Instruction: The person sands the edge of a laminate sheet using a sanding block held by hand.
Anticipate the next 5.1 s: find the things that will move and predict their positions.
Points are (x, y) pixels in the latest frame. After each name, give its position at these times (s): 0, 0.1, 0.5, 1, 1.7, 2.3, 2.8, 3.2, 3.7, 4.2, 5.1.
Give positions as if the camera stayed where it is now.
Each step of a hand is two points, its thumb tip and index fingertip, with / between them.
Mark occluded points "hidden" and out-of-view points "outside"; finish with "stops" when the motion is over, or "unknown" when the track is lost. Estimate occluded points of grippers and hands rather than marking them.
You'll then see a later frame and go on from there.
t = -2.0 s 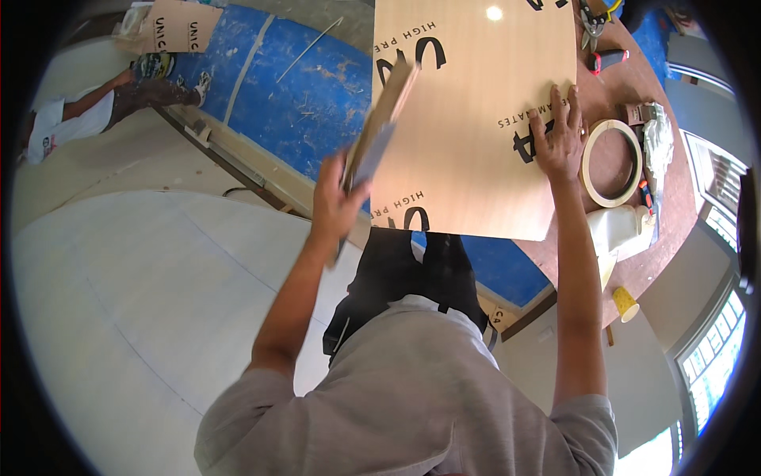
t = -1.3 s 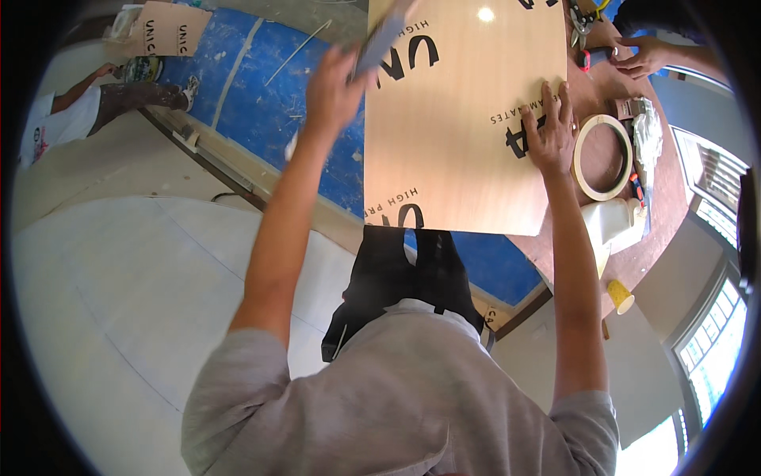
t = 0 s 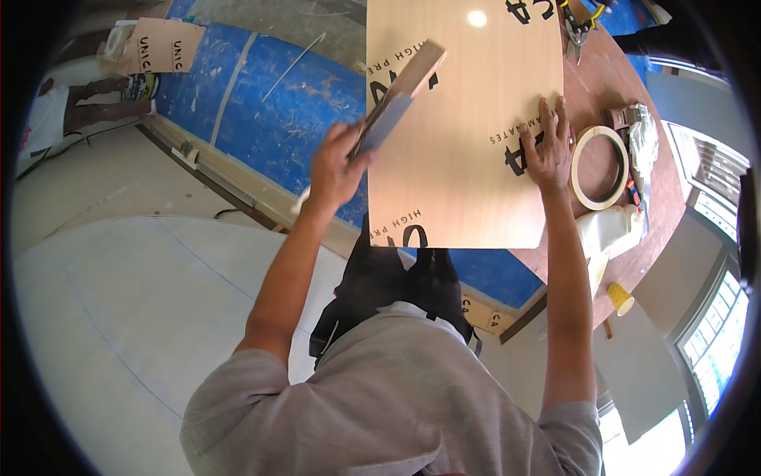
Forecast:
long wooden sanding block with gray sandpaper: (372, 125) (368, 72) (375, 138) (353, 109) (359, 88) (370, 45) outside (362, 43) (365, 128) (357, 103) (367, 202)
left hand: (377, 154)/(365, 119) (374, 88)/(361, 59) (371, 158)/(361, 125) (358, 125)/(353, 110) (362, 101)/(356, 86) (375, 53)/(371, 40) outside (373, 55)/(357, 29) (373, 143)/(359, 117) (371, 106)/(356, 84) (370, 223)/(361, 200)

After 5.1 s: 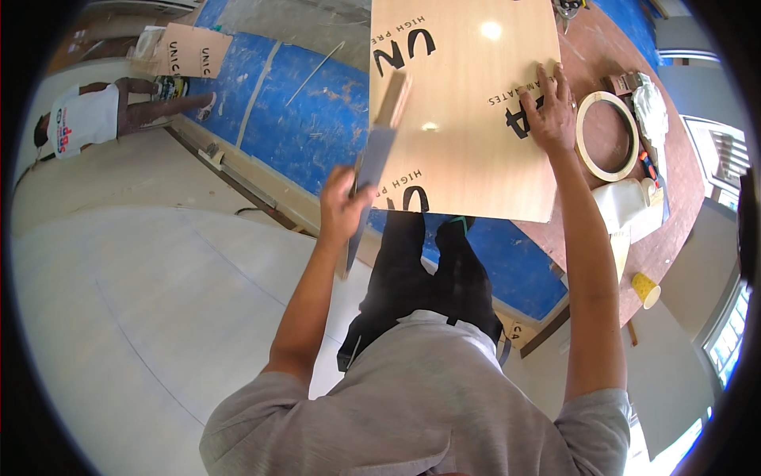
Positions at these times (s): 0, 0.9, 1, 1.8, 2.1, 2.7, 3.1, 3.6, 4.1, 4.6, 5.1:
long wooden sanding block with gray sandpaper: (371, 170) (367, 190) (367, 193) (366, 101) (371, 103) outside (372, 10) (372, 4) outside (604, 120) (606, 109)
left hand: (373, 190)/(366, 169) (372, 205)/(367, 186) (371, 214)/(367, 195) (376, 117)/(362, 94) (377, 123)/(365, 102) (380, 5)/outside (380, 19)/(375, 12) (383, 11)/outside outside (627, 104)/(600, 88) (388, 164)/(365, 151)

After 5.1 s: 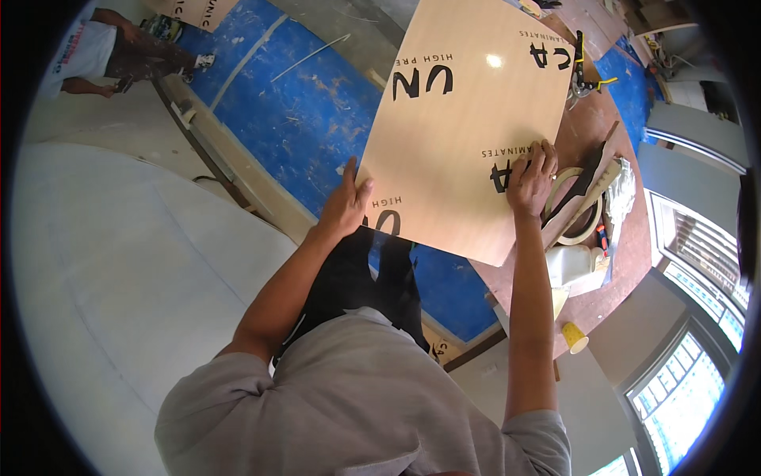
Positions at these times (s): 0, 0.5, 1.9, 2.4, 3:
left hand: (370, 181)/(349, 159) (392, 57)/(379, 66) (413, 22)/(411, 16) outside (422, 220)/(447, 207)

